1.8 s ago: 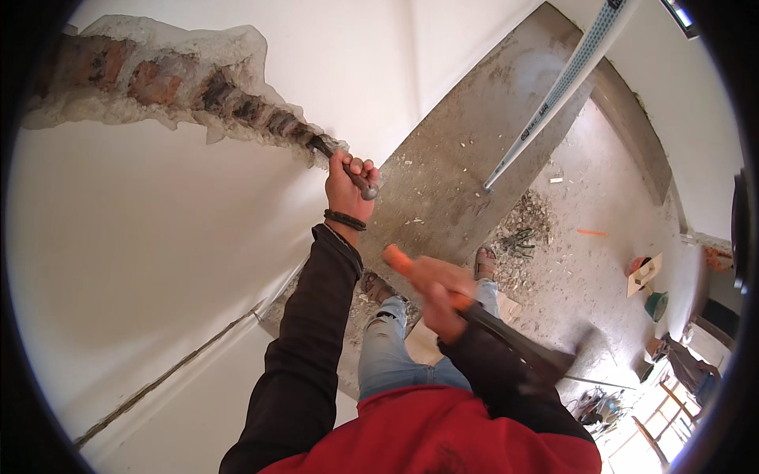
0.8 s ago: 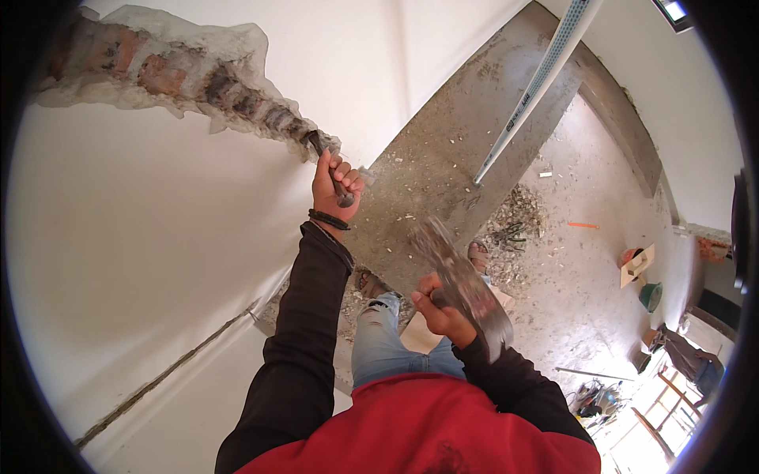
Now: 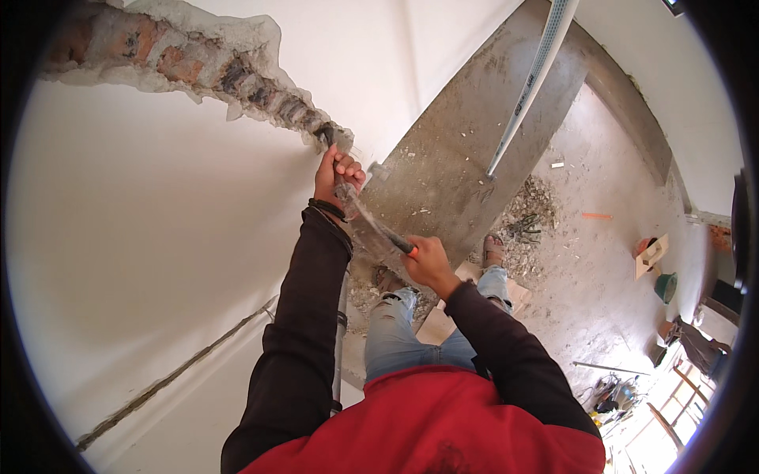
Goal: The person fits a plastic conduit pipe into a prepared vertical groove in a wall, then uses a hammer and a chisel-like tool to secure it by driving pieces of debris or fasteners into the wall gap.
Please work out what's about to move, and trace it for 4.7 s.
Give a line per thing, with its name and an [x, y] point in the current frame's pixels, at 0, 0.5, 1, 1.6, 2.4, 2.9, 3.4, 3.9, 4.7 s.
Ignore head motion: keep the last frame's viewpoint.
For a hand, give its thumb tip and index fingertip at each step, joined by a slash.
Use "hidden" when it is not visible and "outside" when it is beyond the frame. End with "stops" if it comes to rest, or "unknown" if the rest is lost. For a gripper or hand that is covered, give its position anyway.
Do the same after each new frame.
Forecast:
claw hammer with black and orange handle: [389, 236] [400, 242] [525, 265] [546, 269] [422, 216] [417, 216] [525, 267] [483, 231] [417, 212]
steel chisel: [336, 160] [341, 166] [352, 146] [354, 149] [355, 142] [345, 145] [345, 152] [349, 153] [340, 143]
left hand: [336, 146]/[337, 160] [340, 145]/[343, 158] [345, 134]/[351, 142] [347, 137]/[353, 145] [347, 131]/[352, 141] [340, 134]/[344, 143] [340, 138]/[348, 148] [342, 141]/[351, 150] [335, 134]/[340, 143]
right hand: [407, 261]/[414, 258] [414, 265]/[420, 262] [471, 274]/[480, 277] [478, 256]/[476, 273] [411, 246]/[414, 251] [412, 249]/[417, 254] [458, 260]/[462, 271] [439, 258]/[445, 267] [415, 243]/[422, 246]

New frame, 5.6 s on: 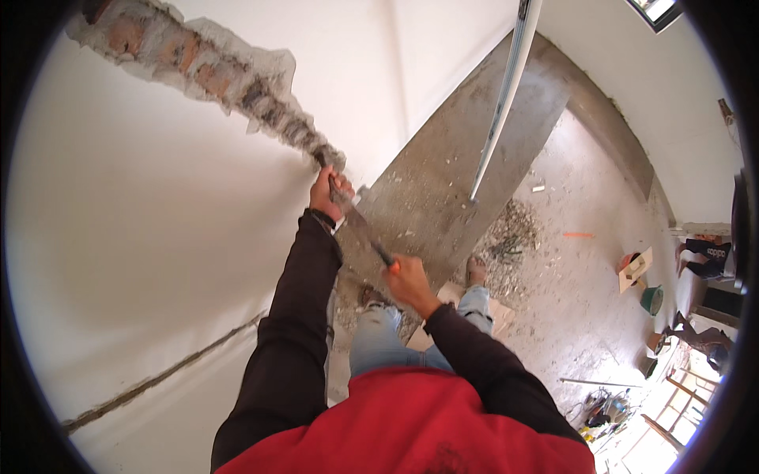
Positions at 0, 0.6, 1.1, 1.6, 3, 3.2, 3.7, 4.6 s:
claw hammer with black and orange handle: [378, 248] [479, 301] [492, 274] [493, 268] [412, 224] [527, 249] [439, 248] [478, 241]
steel chisel: [332, 179] [334, 162] [332, 153] [331, 152] [345, 160] [327, 154] [355, 168] [356, 162]
left hand: [332, 165]/[333, 176] [333, 148]/[336, 158] [332, 144]/[334, 152] [330, 142]/[331, 150] [341, 143]/[343, 153] [330, 143]/[333, 149] [348, 155]/[356, 165] [350, 153]/[356, 159]
right hand: [389, 271]/[393, 271] [415, 279]/[421, 285] [414, 264]/[419, 271] [406, 258]/[410, 261] [407, 253]/[412, 256] [437, 244]/[439, 245] [433, 278]/[441, 281] [456, 267]/[467, 277]

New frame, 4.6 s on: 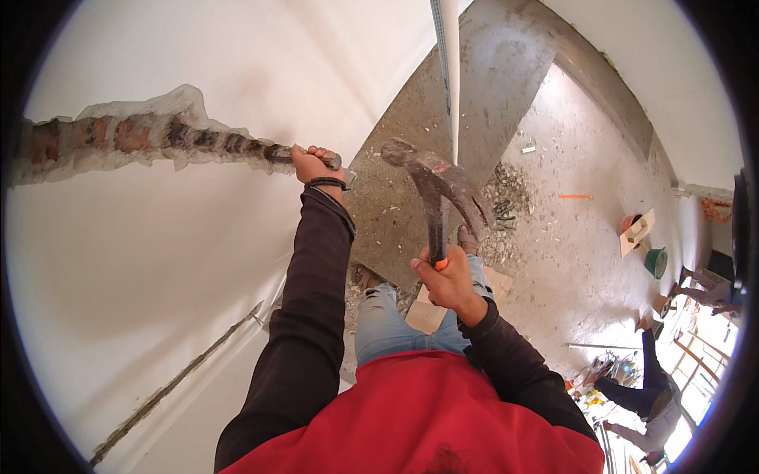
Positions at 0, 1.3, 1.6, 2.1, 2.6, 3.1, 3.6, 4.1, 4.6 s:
claw hammer with black and orange handle: [436, 231] [400, 223] [475, 250] [385, 249] [344, 272] [349, 269] [349, 234] [350, 235] [355, 225]
steel chisel: [305, 156] [299, 157] [300, 155] [292, 175] [285, 177] [289, 172] [292, 167] stops
left hand: [298, 148]/[303, 154] [297, 149]/[302, 152] [298, 147]/[304, 148] [291, 161]/[294, 168] [284, 162]/[286, 173] [289, 164]/[290, 174] [290, 155]/[291, 164] stops
right hand: [413, 262]/[426, 272] [379, 254]/[387, 255] [411, 246]/[415, 254] [370, 277]/[379, 278] [351, 269]/[356, 268] [359, 268]/[359, 265] [366, 262]/[366, 258] [367, 250]/[374, 248] [362, 248]/[372, 246]

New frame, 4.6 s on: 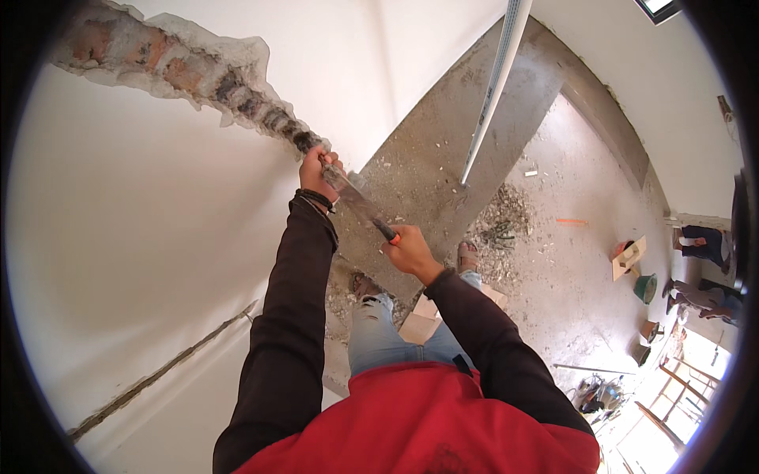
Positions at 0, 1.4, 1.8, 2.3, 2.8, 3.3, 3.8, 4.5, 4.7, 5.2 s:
claw hammer with black and orange handle: [378, 222] [444, 272] [415, 242] [458, 247] [379, 239] [435, 258] [348, 238] [371, 253] [373, 266] [366, 314]
steel chisel: [320, 159] [314, 156] [335, 169] [318, 155] [329, 172] [319, 159] [304, 166] [319, 177] [316, 178] [309, 178]
left hand: [323, 144]/[322, 155] [316, 143]/[319, 151] [331, 154]/[335, 158] [317, 145]/[321, 144] [327, 158]/[335, 159] [321, 150]/[324, 156] [308, 157]/[309, 163] [329, 173]/[330, 181] [315, 173]/[326, 180] [314, 169]/[320, 177]
right hand: [384, 244]/[393, 244] [384, 254]/[392, 253] [415, 272]/[422, 273] [419, 264]/[429, 270] [380, 267]/[389, 267] [393, 264]/[404, 267] [362, 256]/[366, 253] [382, 273]/[390, 272] [381, 284]/[388, 280] [375, 285]/[368, 276]

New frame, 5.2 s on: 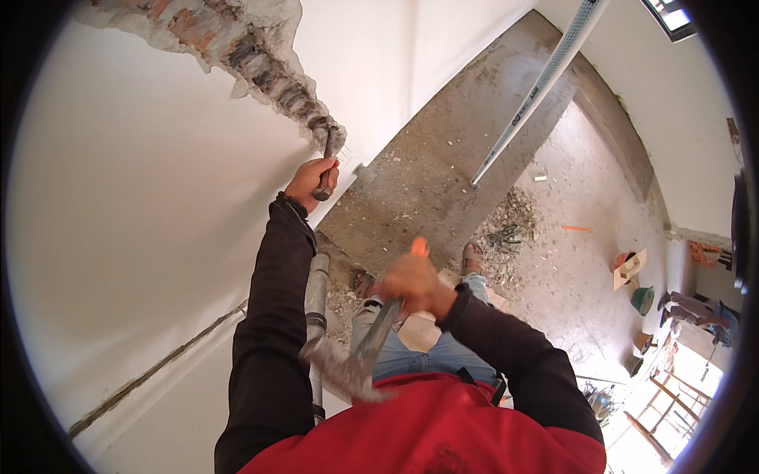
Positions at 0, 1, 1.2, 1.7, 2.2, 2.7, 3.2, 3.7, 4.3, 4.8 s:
claw hammer with black and orange handle: [383, 320] [379, 260] [375, 259] [368, 263] [387, 269] [384, 238] [377, 238] [385, 227] [386, 224] [386, 302]
right hand: [394, 289]/[387, 278] [400, 259]/[402, 250] [401, 263]/[401, 254] [393, 268]/[394, 261] [406, 273]/[408, 266] [406, 254]/[404, 244] [404, 255]/[406, 251] [401, 257]/[403, 250] [403, 247]/[406, 240] [402, 293]/[405, 284]

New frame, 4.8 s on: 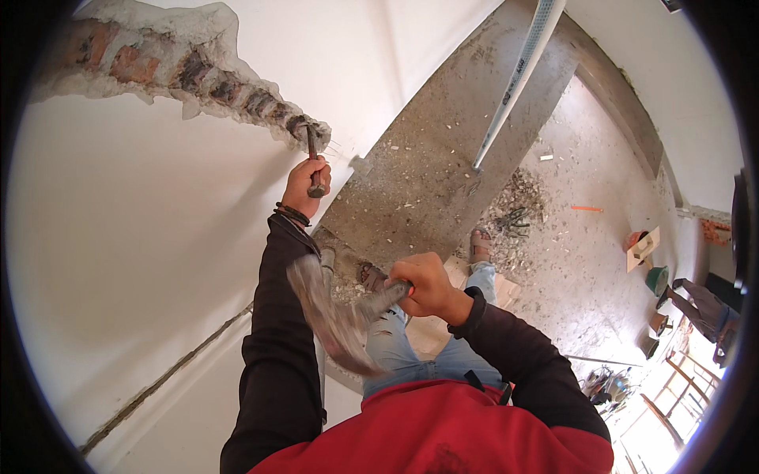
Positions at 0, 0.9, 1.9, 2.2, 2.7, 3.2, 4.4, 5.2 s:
claw hammer with black and orange handle: [379, 302] [410, 280] [387, 233] [398, 213] [448, 245] [455, 225] [410, 291] [358, 333]
steel chisel: [314, 161] [324, 158] [319, 154] [327, 151] [339, 145] [337, 133] [313, 158] [299, 156]
left hand: [321, 161]/[322, 166] [332, 159]/[334, 161] [330, 159]/[329, 170] [336, 147]/[336, 160] [353, 135]/[358, 144] [341, 120]/[347, 125] [315, 147]/[321, 158] [305, 141]/[306, 152]
right hand: [397, 292]/[399, 283] [414, 258]/[410, 252] [415, 249]/[413, 240] [419, 230]/[421, 223] [439, 281]/[446, 275] [409, 224]/[409, 231] [413, 293]/[420, 284] [374, 286]/[375, 279]

